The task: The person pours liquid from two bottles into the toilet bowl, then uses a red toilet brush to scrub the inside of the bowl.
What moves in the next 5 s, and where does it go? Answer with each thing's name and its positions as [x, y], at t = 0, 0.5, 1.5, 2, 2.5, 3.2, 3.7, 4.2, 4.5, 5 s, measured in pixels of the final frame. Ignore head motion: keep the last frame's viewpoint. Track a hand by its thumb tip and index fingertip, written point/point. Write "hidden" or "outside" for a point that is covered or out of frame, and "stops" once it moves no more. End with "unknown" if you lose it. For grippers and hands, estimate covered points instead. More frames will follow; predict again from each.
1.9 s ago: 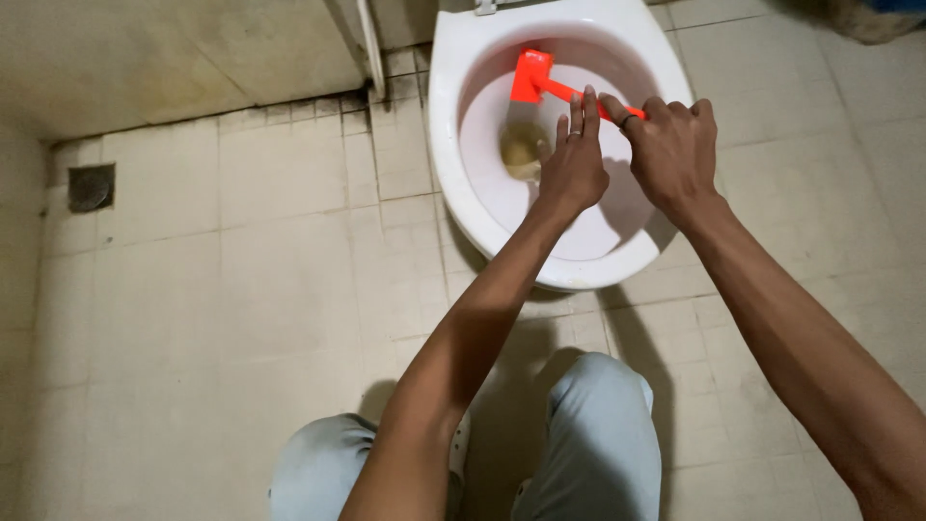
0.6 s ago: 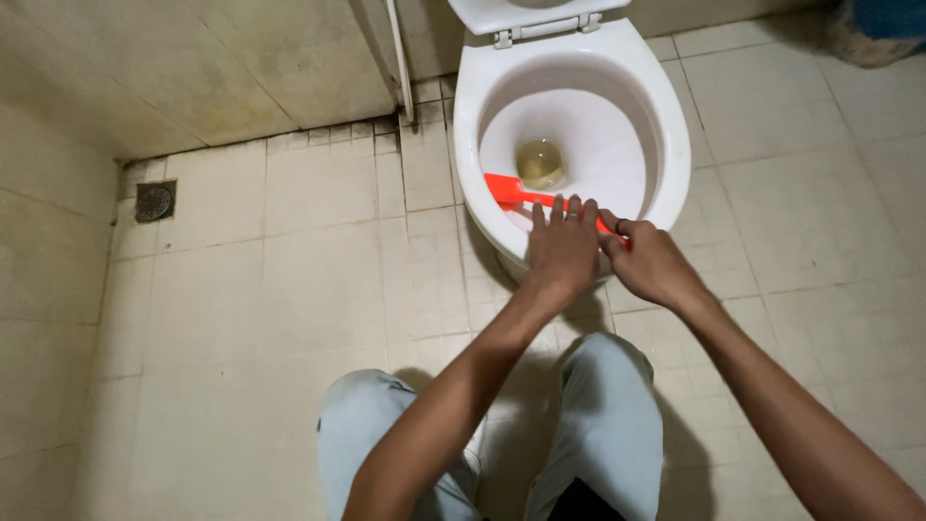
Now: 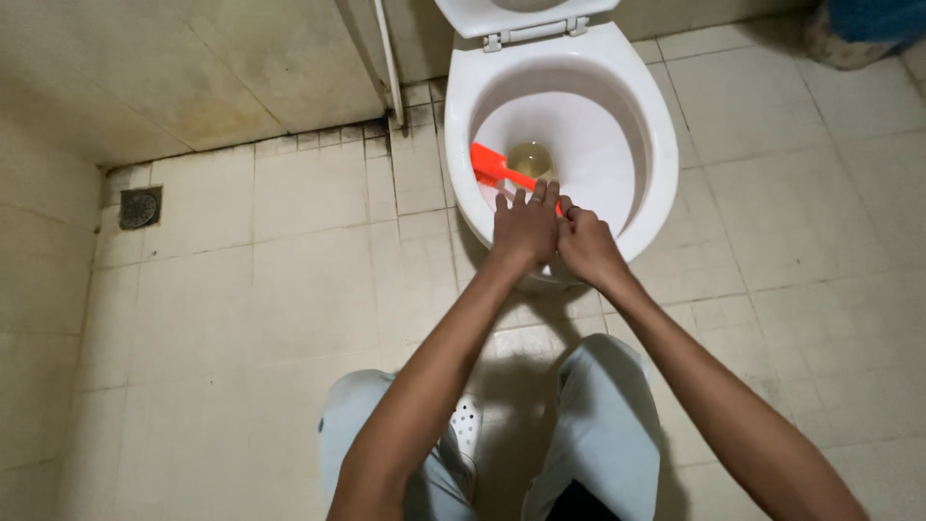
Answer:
red toilet brush: [518, 178] [530, 123] [523, 188] [529, 221] [520, 141] [542, 200] [604, 239] [613, 193] [598, 170] [616, 195]
left hand: [553, 237]/[552, 180] [555, 165]/[562, 133] [542, 234]/[556, 190] [560, 269]/[561, 220] [540, 183]/[549, 147] [570, 243]/[577, 195] [607, 287]/[645, 231] [595, 253]/[632, 195] [579, 228]/[611, 171] [621, 255]/[631, 202]
right hand: [560, 220]/[560, 227] [554, 162]/[547, 174] [568, 226]/[571, 232] [577, 269]/[584, 273] [548, 183]/[551, 181] [600, 244]/[606, 236] [668, 289]/[680, 284] [651, 243]/[642, 202] [636, 222]/[621, 181] [659, 257]/[643, 207]

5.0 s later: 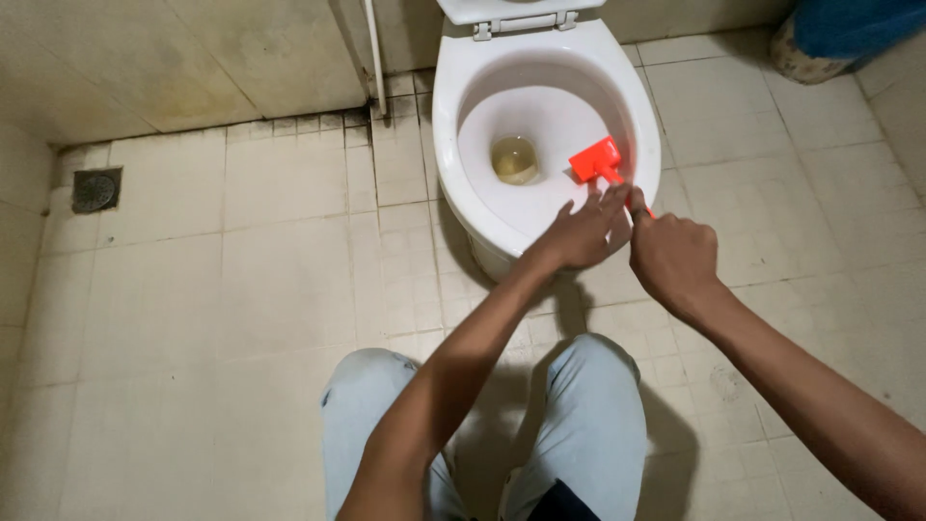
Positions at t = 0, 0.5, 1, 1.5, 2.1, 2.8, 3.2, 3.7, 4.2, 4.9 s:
red toilet brush: [612, 177] [598, 228] [571, 180] [581, 215] [544, 210] [512, 133] [510, 137] [521, 180] [558, 221] [555, 198]
left hand: [614, 235]/[624, 185] [595, 287]/[626, 228] [575, 236]/[593, 181] [576, 274]/[604, 219] [559, 266]/[575, 212] [538, 179]/[540, 143] [536, 185]/[540, 149] [544, 223]/[553, 184] [561, 277]/[586, 224] [564, 261]/[571, 202]
right hand: [653, 235]/[638, 187] [648, 278]/[649, 252] [601, 224]/[607, 225] [625, 268]/[625, 239] [598, 253]/[609, 267] [542, 174]/[543, 177] [540, 172]/[537, 187] [567, 219]/[573, 224] [614, 271]/[619, 266] [580, 246]/[586, 230]

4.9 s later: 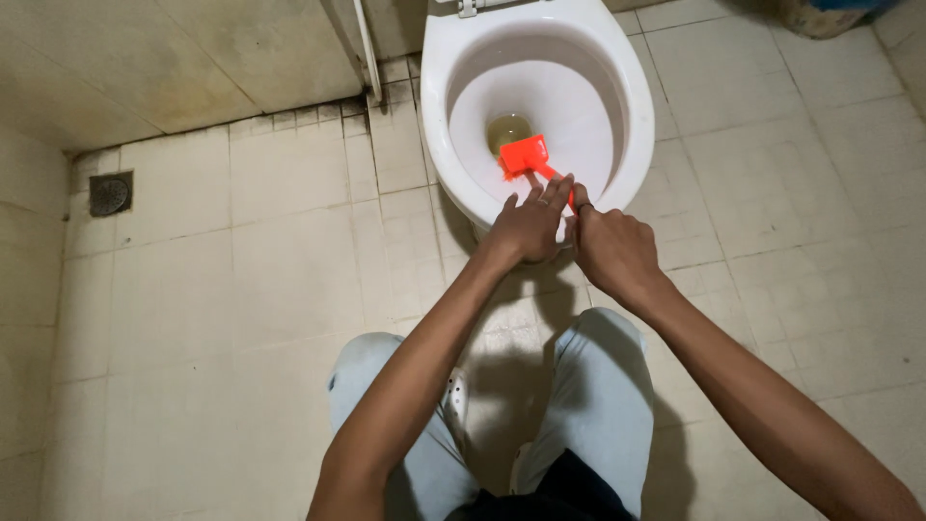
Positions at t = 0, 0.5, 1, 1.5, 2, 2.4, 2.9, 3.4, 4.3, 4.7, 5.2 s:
red toilet brush: [548, 172] [562, 183] [591, 190] [602, 158] [582, 114] [596, 135] [612, 182] [611, 169] [578, 110] [611, 148] [606, 198]
left hand: [562, 236]/[567, 176] [558, 251]/[581, 186] [571, 259]/[605, 196] [576, 230]/[609, 170] [561, 186]/[590, 124] [576, 206]/[602, 145] [580, 248]/[620, 190] [587, 244]/[621, 183] [568, 183]/[589, 117] [590, 209]/[619, 154] [586, 250]/[622, 196]
right hand: [573, 220]/[580, 203] [604, 242]/[603, 214] [631, 258]/[626, 207] [631, 225]/[628, 174] [614, 184]/[604, 130] [623, 199]/[615, 145] [640, 251]/[634, 221] [642, 240]/[635, 186] [620, 169]/[600, 120] [643, 204]/[635, 161] [646, 246]/[650, 231]

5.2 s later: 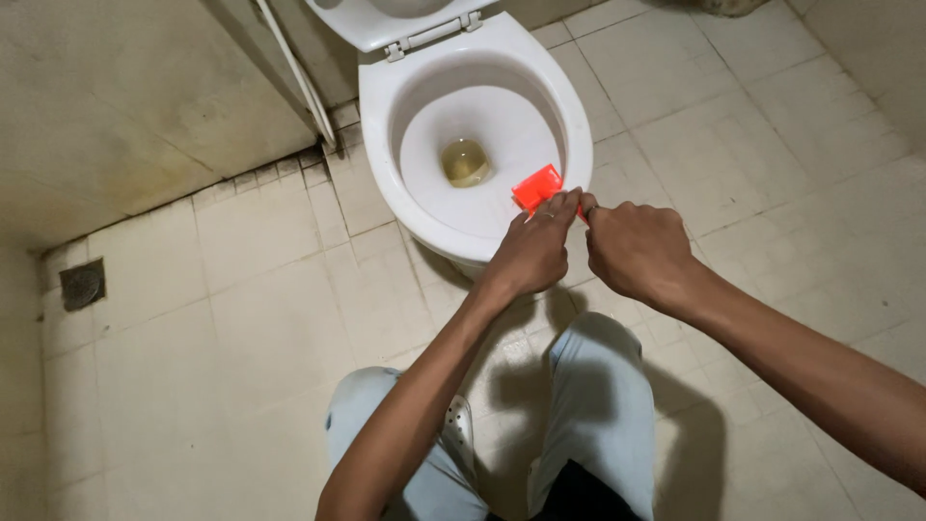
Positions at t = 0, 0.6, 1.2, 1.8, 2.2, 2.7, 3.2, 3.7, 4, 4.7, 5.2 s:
red toilet brush: [557, 195] [521, 208] [503, 192] [492, 216] [456, 181] [456, 136] [456, 133] [458, 132] [457, 113] outside outside
left hand: [550, 248]/[574, 191] [545, 256]/[544, 201] [523, 245]/[523, 193] [512, 258]/[516, 210] [483, 233]/[479, 181] [482, 182]/[474, 139] [474, 175]/[468, 129] [477, 176]/[467, 129] [478, 159]/[467, 110] outside outside
right hand: [601, 234]/[603, 219] [560, 248]/[564, 233] [528, 241]/[537, 224] [539, 252]/[551, 252] [494, 221]/[500, 224] [480, 179]/[489, 181] [473, 168]/[485, 167] [472, 169]/[489, 149] [473, 153]/[487, 136] outside outside

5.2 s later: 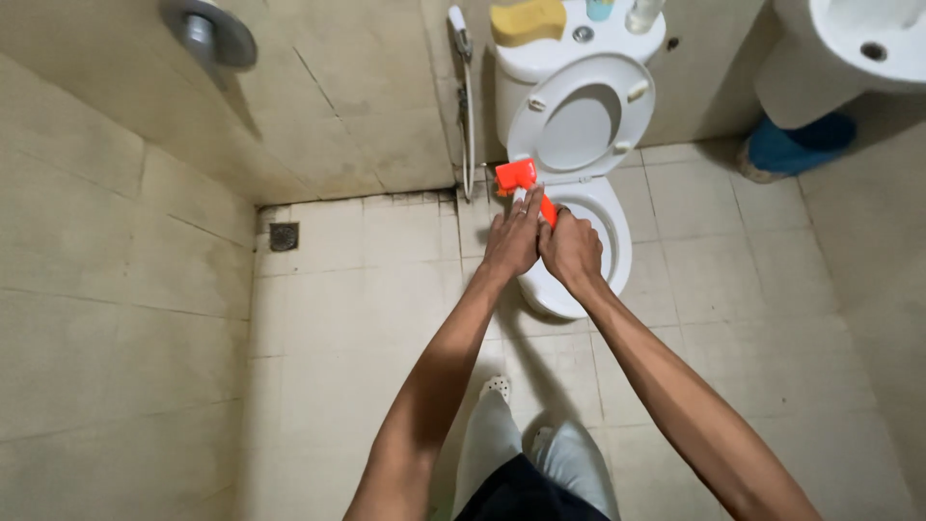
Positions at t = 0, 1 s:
red toilet brush: [530, 187] [437, 165]
left hand: [539, 224]/[537, 185] [448, 207]/[444, 164]
right hand: [541, 223]/[553, 212] [452, 187]/[465, 183]

